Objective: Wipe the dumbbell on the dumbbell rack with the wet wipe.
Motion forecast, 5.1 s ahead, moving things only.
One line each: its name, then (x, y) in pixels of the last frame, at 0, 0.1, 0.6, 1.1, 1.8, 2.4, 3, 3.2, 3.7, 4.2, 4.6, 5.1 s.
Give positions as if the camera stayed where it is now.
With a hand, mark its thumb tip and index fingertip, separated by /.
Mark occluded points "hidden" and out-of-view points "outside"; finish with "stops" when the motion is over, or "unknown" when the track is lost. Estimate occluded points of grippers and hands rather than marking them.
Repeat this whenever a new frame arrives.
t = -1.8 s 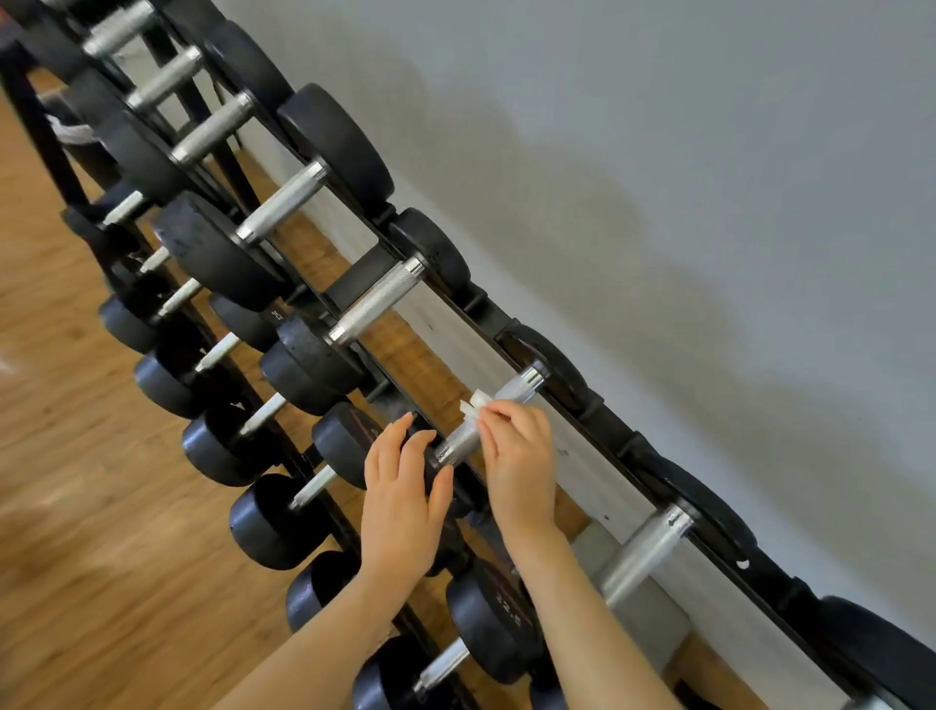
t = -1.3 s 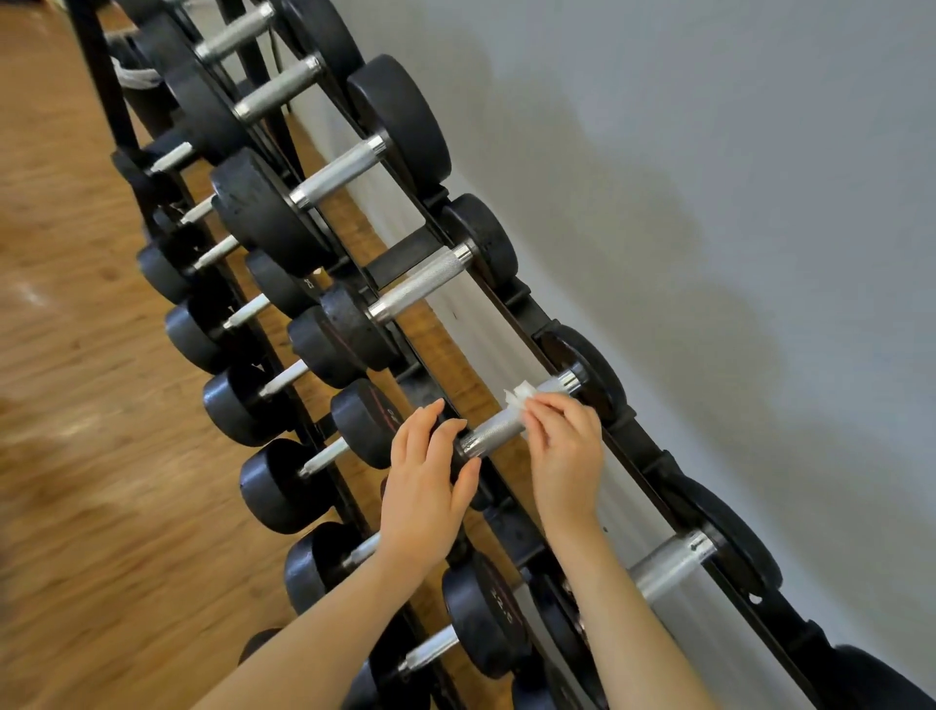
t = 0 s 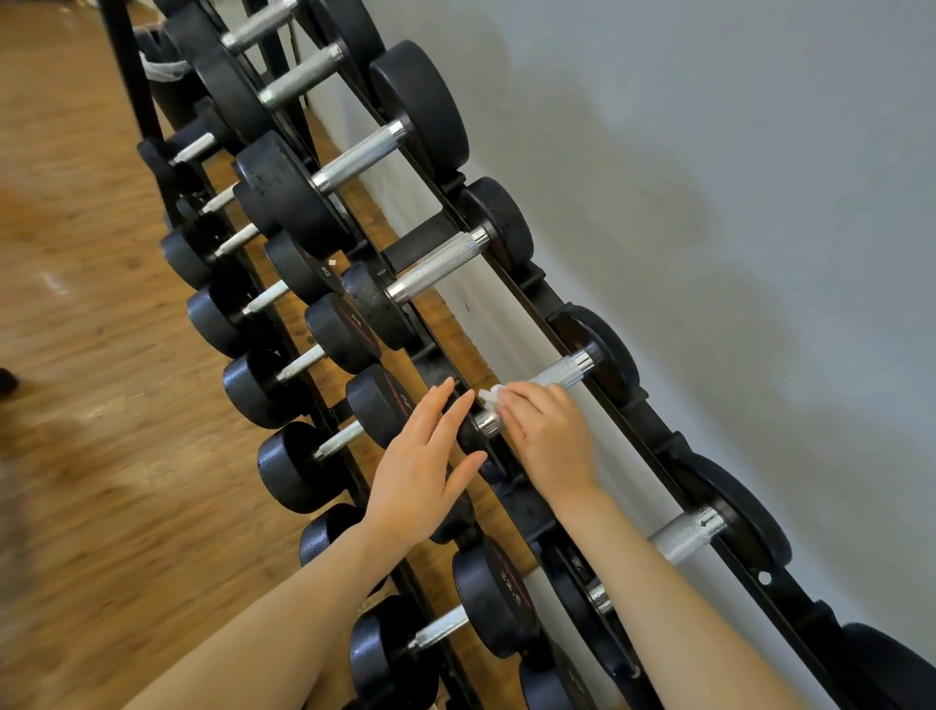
small white wet wipe: (491, 397) (502, 392) (484, 401) (497, 392) (484, 409) (508, 399) (541, 382) (488, 420) (494, 424) (558, 374) (556, 369) (517, 395)
right hand: (502, 404)/(502, 389) (506, 405)/(509, 385) (488, 417)/(490, 400) (488, 405)/(497, 396) (483, 434)/(485, 418) (513, 422)/(513, 406) (545, 403)/(546, 388) (494, 436)/(488, 422) (502, 432)/(497, 423) (558, 397)/(558, 383) (557, 387)/(559, 374) (521, 418)/(521, 399)

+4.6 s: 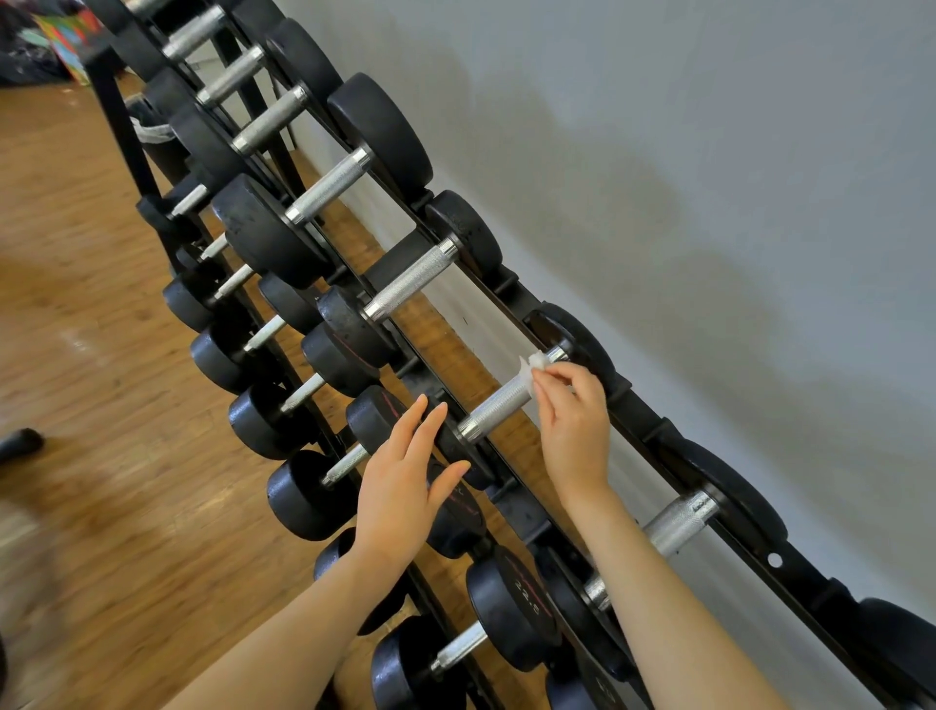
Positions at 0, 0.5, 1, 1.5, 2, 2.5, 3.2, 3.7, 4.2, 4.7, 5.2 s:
small white wet wipe: (532, 367) (497, 398) (483, 414) (572, 468) (664, 571) (706, 535) (665, 504) (662, 499) (666, 506) (655, 515) (630, 528)
left hand: (462, 465)/(440, 404) (464, 463)/(441, 404) (461, 476)/(437, 419) (504, 537)/(498, 476) (561, 588)/(550, 519) (609, 574)/(578, 516) (606, 576)/(576, 515) (589, 577)/(579, 524) (590, 578)/(580, 525) (591, 579)/(584, 529) (620, 613)/(571, 537)
right hand: (534, 386)/(537, 373) (503, 420)/(502, 402) (490, 430)/(484, 418) (577, 485)/(573, 468) (674, 593)/(670, 572) (711, 550)/(708, 528) (671, 553)/(673, 505) (668, 532)/(676, 490) (676, 529)/(671, 482) (666, 548)/(658, 504) (643, 561)/(636, 523)

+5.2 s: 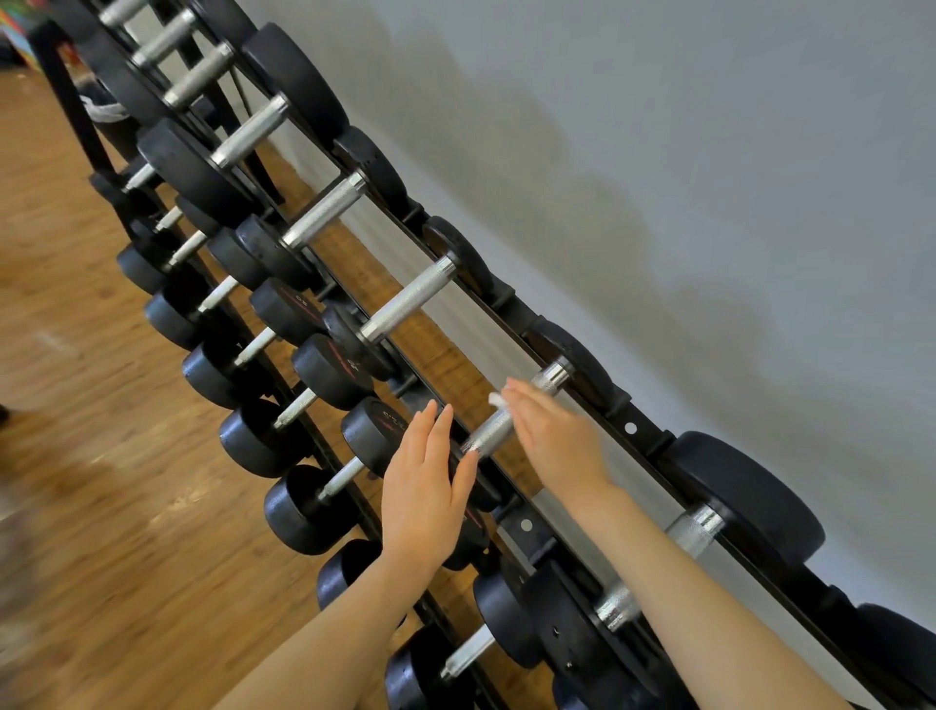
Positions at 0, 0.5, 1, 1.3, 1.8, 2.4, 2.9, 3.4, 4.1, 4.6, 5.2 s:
small white wet wipe: (499, 398) (492, 404) (527, 388) (531, 381) (549, 382) (542, 383) (545, 378) (546, 386) (543, 388) (552, 385) (551, 383)
right hand: (508, 423)/(504, 395) (503, 417)/(498, 392) (521, 406)/(522, 382) (534, 397)/(538, 384) (544, 400)/(539, 380) (544, 403)/(548, 385) (548, 397)/(548, 381) (553, 394)/(552, 386) (537, 408)/(547, 389) (541, 406)/(554, 386) (541, 403)/(557, 381)

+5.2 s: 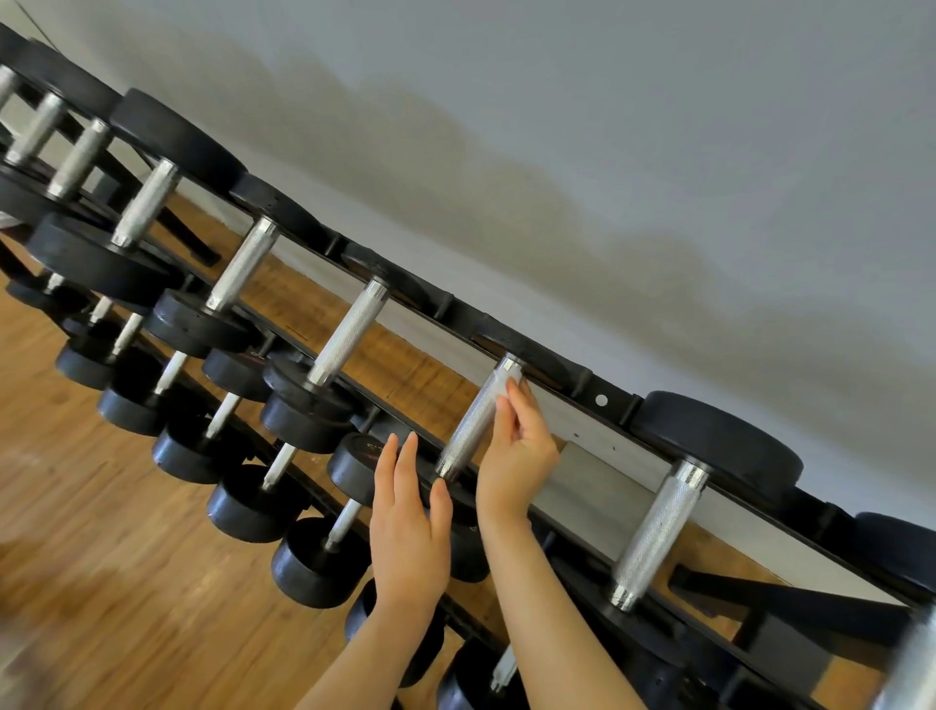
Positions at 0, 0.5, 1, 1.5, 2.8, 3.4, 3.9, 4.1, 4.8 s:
small white wet wipe: (507, 381) (499, 394) (491, 396) (489, 405) (479, 420) (488, 409) (475, 417) (462, 427) (450, 444)
right hand: (503, 403)/(512, 377) (489, 414)/(492, 395) (488, 410)/(488, 392) (490, 415)/(491, 399) (476, 433)/(480, 412) (488, 420)/(493, 401) (479, 421)/(477, 403) (462, 434)/(460, 416) (460, 452)/(454, 433)

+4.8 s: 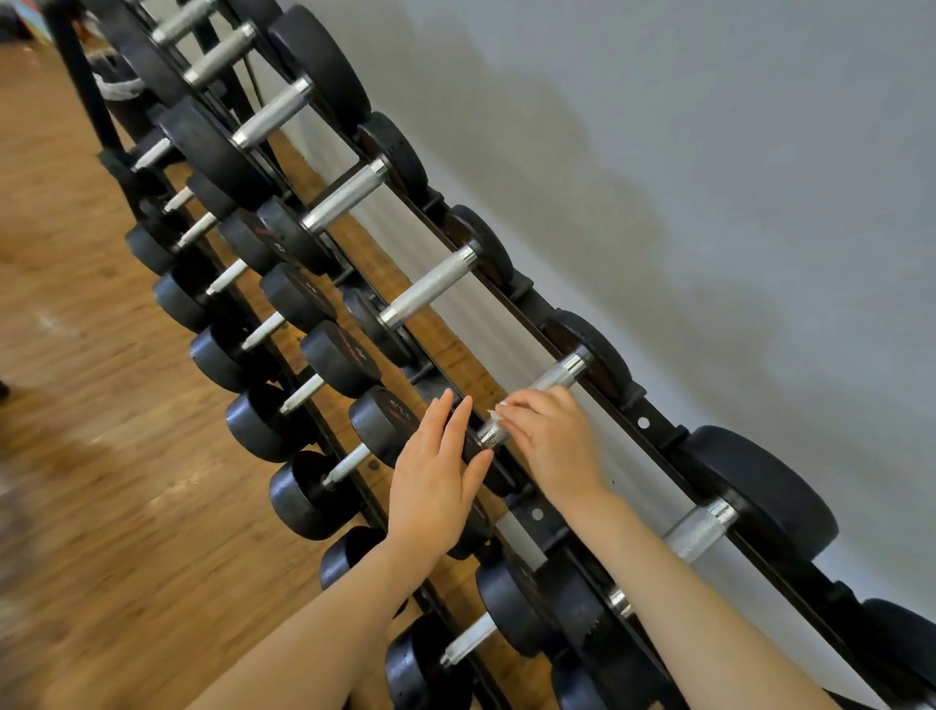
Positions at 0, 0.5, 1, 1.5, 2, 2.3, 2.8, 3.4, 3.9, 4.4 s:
small white wet wipe: (497, 416) (497, 402) (478, 427) (486, 420) (477, 423) (480, 422) (493, 415) (505, 412) (494, 425) (500, 420)
left hand: (487, 449)/(464, 398) (486, 456)/(465, 398) (475, 468)/(457, 406) stops
right hand: (505, 426)/(504, 407) (502, 413)/(504, 402) (483, 435)/(486, 423) (495, 426)/(491, 410) (484, 431)/(484, 424) (486, 433)/(484, 420) (494, 432)/(496, 412) (505, 429)/(511, 417) (494, 441)/(494, 425) (501, 435)/(504, 426)

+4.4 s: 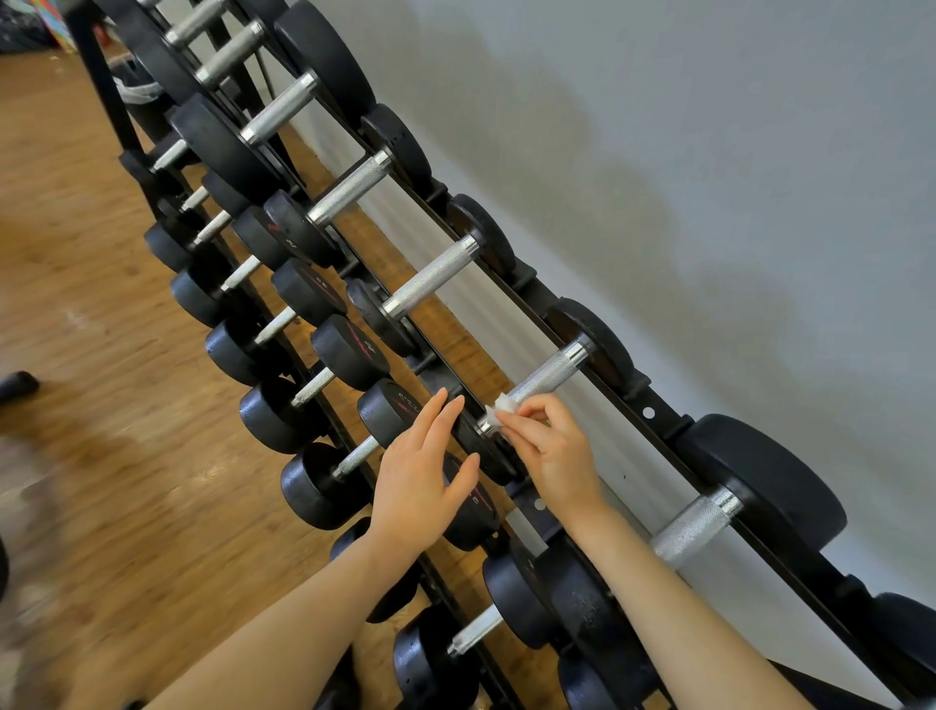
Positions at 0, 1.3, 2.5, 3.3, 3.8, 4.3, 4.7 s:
small white wet wipe: (500, 408) (525, 414) (722, 525) (731, 512) (734, 510) (720, 528) (715, 525)
left hand: (478, 456)/(462, 397) (475, 450)/(459, 391) (641, 604)/(620, 530) (635, 605)/(614, 536) (636, 602)/(612, 541) stops
right hand: (501, 423)/(504, 415) (526, 420)/(526, 420) (718, 548)/(716, 530) (724, 533)/(724, 510) (722, 536)/(725, 511) (710, 551)/(713, 527) (712, 544)/(715, 526)

